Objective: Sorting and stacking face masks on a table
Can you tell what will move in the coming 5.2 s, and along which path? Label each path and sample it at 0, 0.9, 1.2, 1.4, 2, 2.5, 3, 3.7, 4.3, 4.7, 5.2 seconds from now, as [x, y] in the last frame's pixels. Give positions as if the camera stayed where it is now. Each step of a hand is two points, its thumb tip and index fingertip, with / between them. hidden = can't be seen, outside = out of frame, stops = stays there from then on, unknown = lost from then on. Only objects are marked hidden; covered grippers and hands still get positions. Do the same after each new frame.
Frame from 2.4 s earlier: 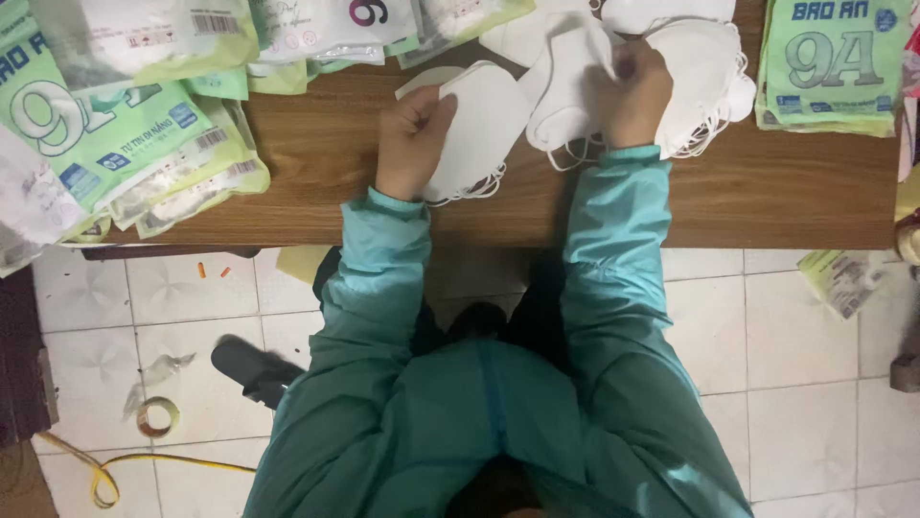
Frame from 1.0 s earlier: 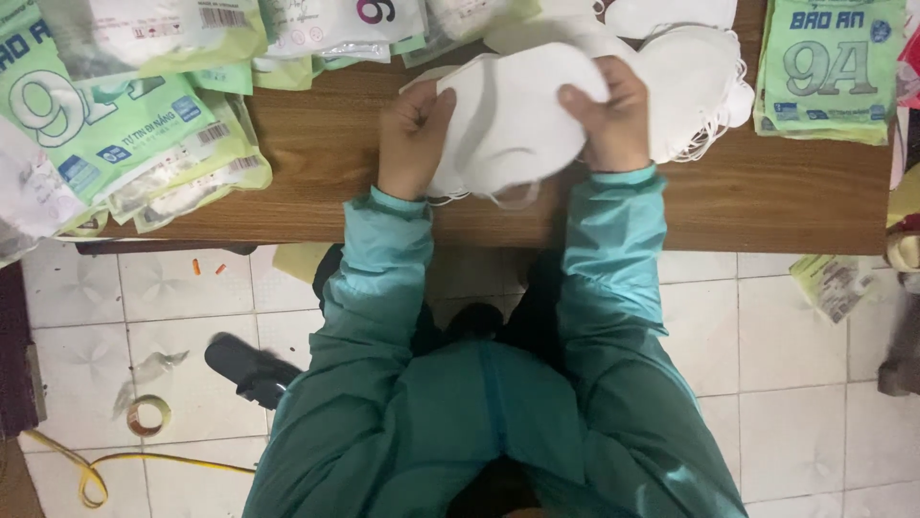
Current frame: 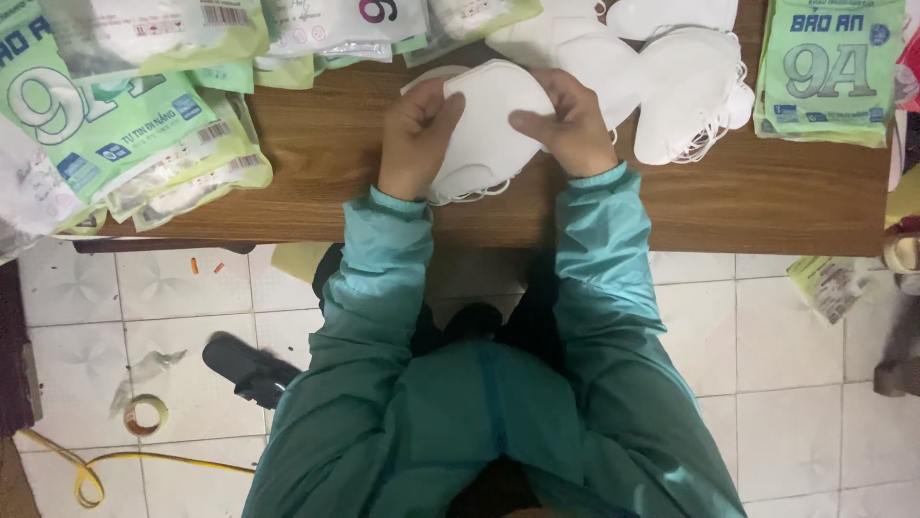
stack of white face masks: [482, 137] [466, 119] [471, 124] [474, 123] [464, 117] [471, 135] [478, 139] [479, 134] [487, 144] [490, 136] [486, 120]
white face mask: [489, 129] [467, 116] [472, 122] [475, 122] [465, 114] hidden hidden hidden hidden hidden hidden
white face mask: [601, 75] [580, 90] [582, 91] [570, 96] [559, 119] [482, 126] [485, 132] [481, 128] hidden hidden hidden
white face mask: hidden hidden hidden hidden hidden [581, 49] [573, 70] [621, 59] [501, 134] [494, 132] [488, 118]
left hand: [460, 98]/[467, 81] [437, 101]/[451, 79] [447, 107]/[462, 84] [447, 107]/[462, 83] [445, 88]/[452, 77] [454, 97]/[455, 121] [454, 103]/[439, 129] [449, 100]/[453, 105] [466, 107]/[475, 115] [464, 102]/[458, 127] [444, 87]/[457, 73]
right hand: [512, 116]/[519, 78] [586, 81]/[633, 28] [584, 85]/[632, 35] [618, 73]/[623, 61] [600, 68]/[613, 63] [546, 68]/[549, 66] [571, 72]/[629, 20] [679, 49]/[694, 43] [531, 99]/[543, 98] [534, 94]/[539, 96] [676, 87]/[723, 69]

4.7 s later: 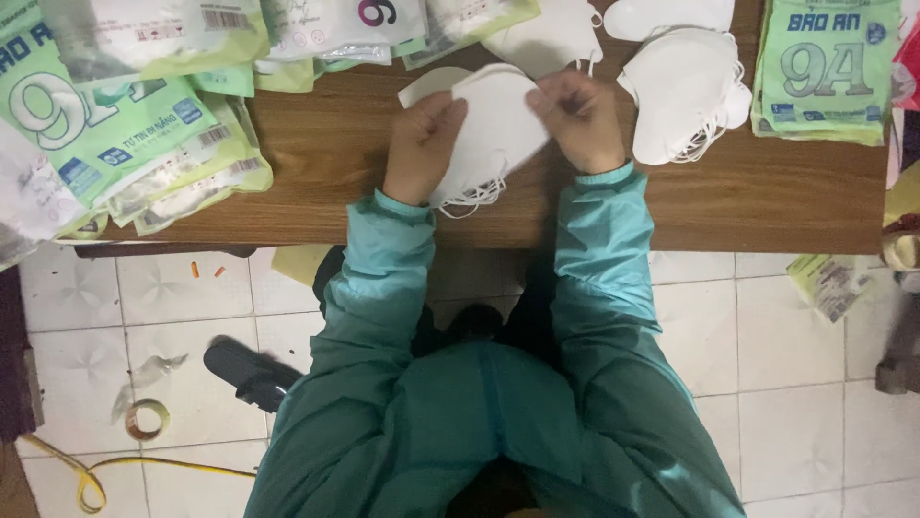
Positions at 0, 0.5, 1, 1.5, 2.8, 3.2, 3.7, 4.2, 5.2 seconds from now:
pile of white face masks: [684, 95] [685, 89] [632, 91] [627, 88] [654, 97] stops
white face mask: hidden hidden [631, 86] [626, 83] [490, 130] [491, 136] [498, 131] [486, 124] [479, 122]
white face mask: hidden hidden hidden hidden [647, 87] [647, 87] [647, 87] [647, 87] [648, 53]
left hand: [461, 103]/[457, 127] [442, 88]/[454, 74] [441, 90]/[455, 80] [443, 90]/[457, 91] [455, 95]/[463, 89] [464, 102]/[473, 98] [469, 106]/[466, 61] [446, 93]/[462, 82] [443, 91]/[457, 77]
right hand: [531, 94]/[537, 96] [674, 85]/[720, 67] [639, 66]/[703, 72] [646, 92]/[689, 56] [520, 96]/[523, 90] [521, 99]/[520, 73] [534, 88]/[532, 85] [634, 65]/[645, 51] [721, 48]/[719, 59]

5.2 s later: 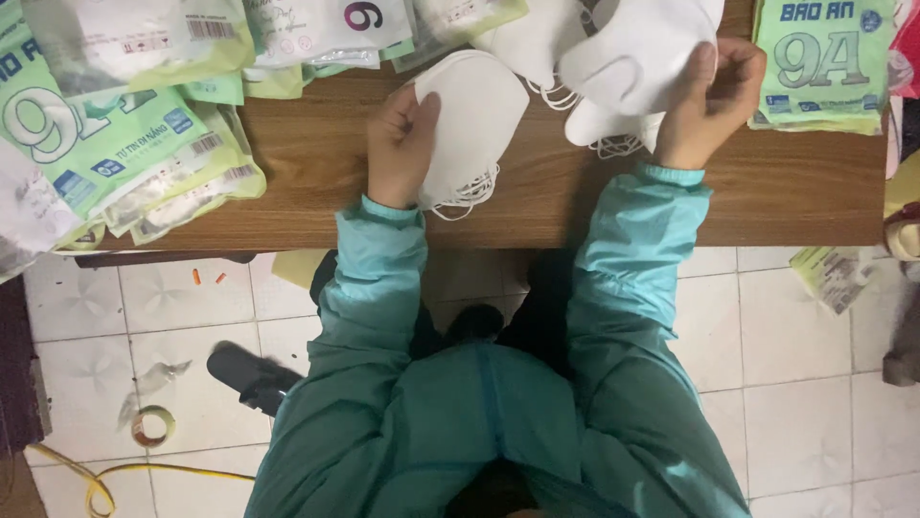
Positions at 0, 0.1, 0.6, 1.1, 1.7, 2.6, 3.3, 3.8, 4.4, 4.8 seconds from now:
white face mask: [637, 52] [605, 72] [488, 132] [483, 127] [481, 129] [476, 127] hidden hidden hidden hidden
white face mask: hidden hidden [638, 89] [638, 89] [617, 89] [631, 62] [490, 136] stops
white face mask: hidden hidden hidden hidden hidden hidden [639, 91] [639, 91] [612, 90] [611, 90]
left hand: [433, 96]/[447, 81] [432, 96]/[447, 98] [450, 103]/[462, 99] [442, 100]/[454, 93] [438, 96]/[450, 90] [434, 96]/[448, 106] [447, 101]/[458, 92] stops
right hand: [711, 45]/[710, 56] [681, 48]/[692, 55] [532, 83]/[541, 86] [593, 66]/[590, 63] [616, 87]/[695, 38] [683, 42]/[694, 56] [525, 93]/[538, 88] [542, 76]/[544, 75] [609, 85]/[675, 39] [608, 89]/[666, 45]

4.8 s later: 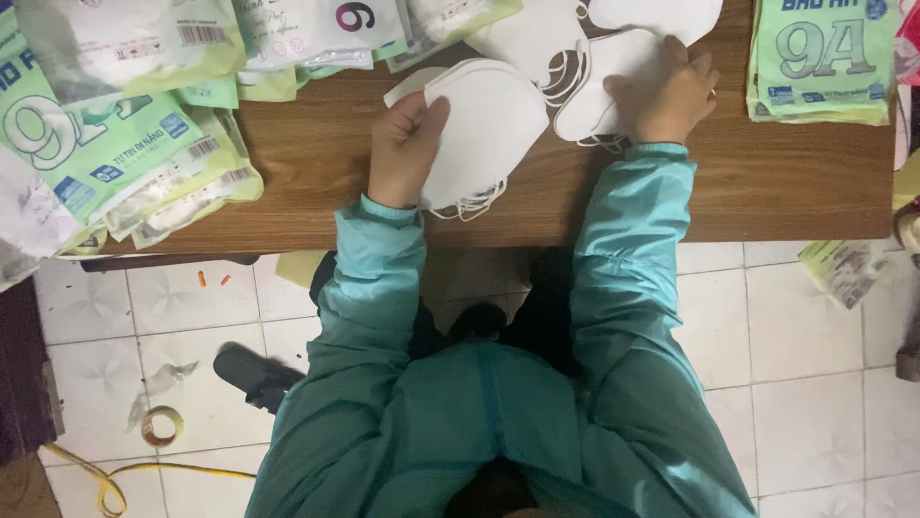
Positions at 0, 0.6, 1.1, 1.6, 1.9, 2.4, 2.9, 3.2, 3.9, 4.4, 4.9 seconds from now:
white face mask: [612, 86] [610, 86] [627, 73] [537, 112] [491, 136] [483, 136] stops
white face mask: hidden hidden hidden hidden [636, 85] [636, 85] [612, 84] [610, 85] [607, 84] [605, 84] [638, 52]
right hand: [609, 85]/[668, 39] [611, 86]/[657, 59] [658, 56]/[691, 36] [561, 105]/[570, 67] [508, 126]/[514, 90] [549, 72]/[560, 64] [611, 82]/[674, 38] [609, 84]/[660, 41] [614, 82]/[668, 48] [641, 77]/[661, 61] [702, 41]/[708, 46]

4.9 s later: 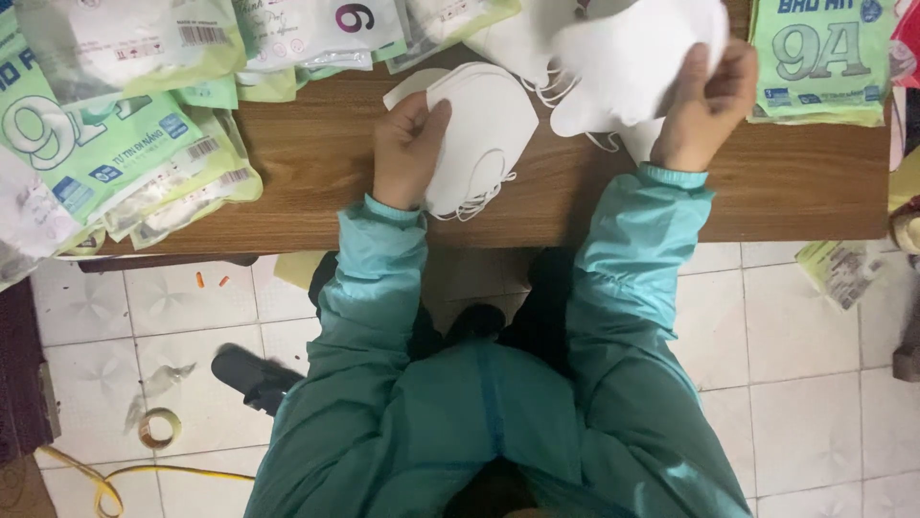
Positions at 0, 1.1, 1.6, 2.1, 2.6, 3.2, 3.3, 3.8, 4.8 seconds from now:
stack of white face masks: [477, 137] [484, 142] [490, 149] [495, 167] stops
pile of white face masks: [615, 109] [615, 109] [615, 109] [615, 109] [615, 109] [637, 90] [634, 88] [605, 112] [600, 115]
white face mask: [635, 55] [485, 145] [485, 151] [484, 153] hidden hidden hidden hidden hidden
white face mask: hidden [632, 91] [605, 89] [637, 51] [483, 144] [455, 102] [454, 100] [461, 108] [465, 120]
left hand: [445, 105]/[454, 99] [444, 111]/[435, 66] [451, 128]/[468, 114] [446, 136]/[463, 126] [456, 111]/[424, 141] [412, 87]/[420, 71] [411, 86]/[420, 70] [408, 85]/[426, 79] [423, 93]/[435, 75]
right hand: [699, 44]/[705, 49] [584, 69]/[582, 65] [613, 83]/[671, 38] [686, 39]/[691, 46] [505, 107]/[509, 100] [655, 73]/[677, 63] [634, 89]/[676, 50] [638, 93]/[653, 121] [597, 98]/[629, 77]

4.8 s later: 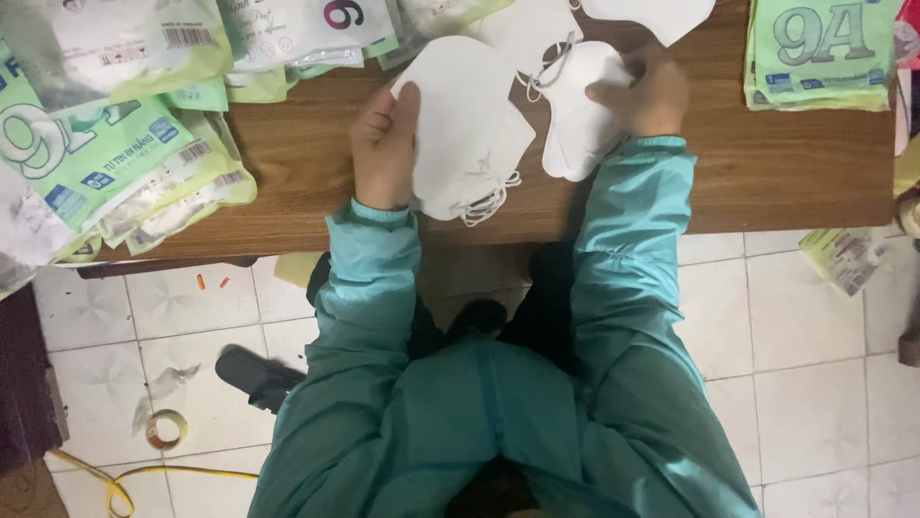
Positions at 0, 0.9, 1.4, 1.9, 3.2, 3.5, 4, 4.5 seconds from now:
pile of white face masks: [585, 107] [585, 107] [585, 107] [585, 107] [585, 107] [585, 107] [587, 115] [607, 83]
white face mask: [584, 104] [477, 111] [459, 118] [464, 124] hidden hidden hidden hidden
white face mask: hidden [597, 101] [597, 101] [584, 107] [464, 129] [460, 127] [464, 127] [456, 122]
left hand: [410, 89]/[422, 70] [417, 90]/[439, 95] [411, 90]/[430, 80] [416, 92]/[435, 99] [432, 95]/[447, 92] [420, 91]/[439, 85] [422, 91]/[441, 85] [415, 88]/[434, 102]
right hand: [590, 88]/[623, 66] [516, 77]/[527, 79] [541, 72]/[545, 71] [602, 82]/[624, 46] [484, 97]/[496, 85] [585, 54]/[592, 49] [592, 84]/[615, 69] [652, 43]/[672, 43]

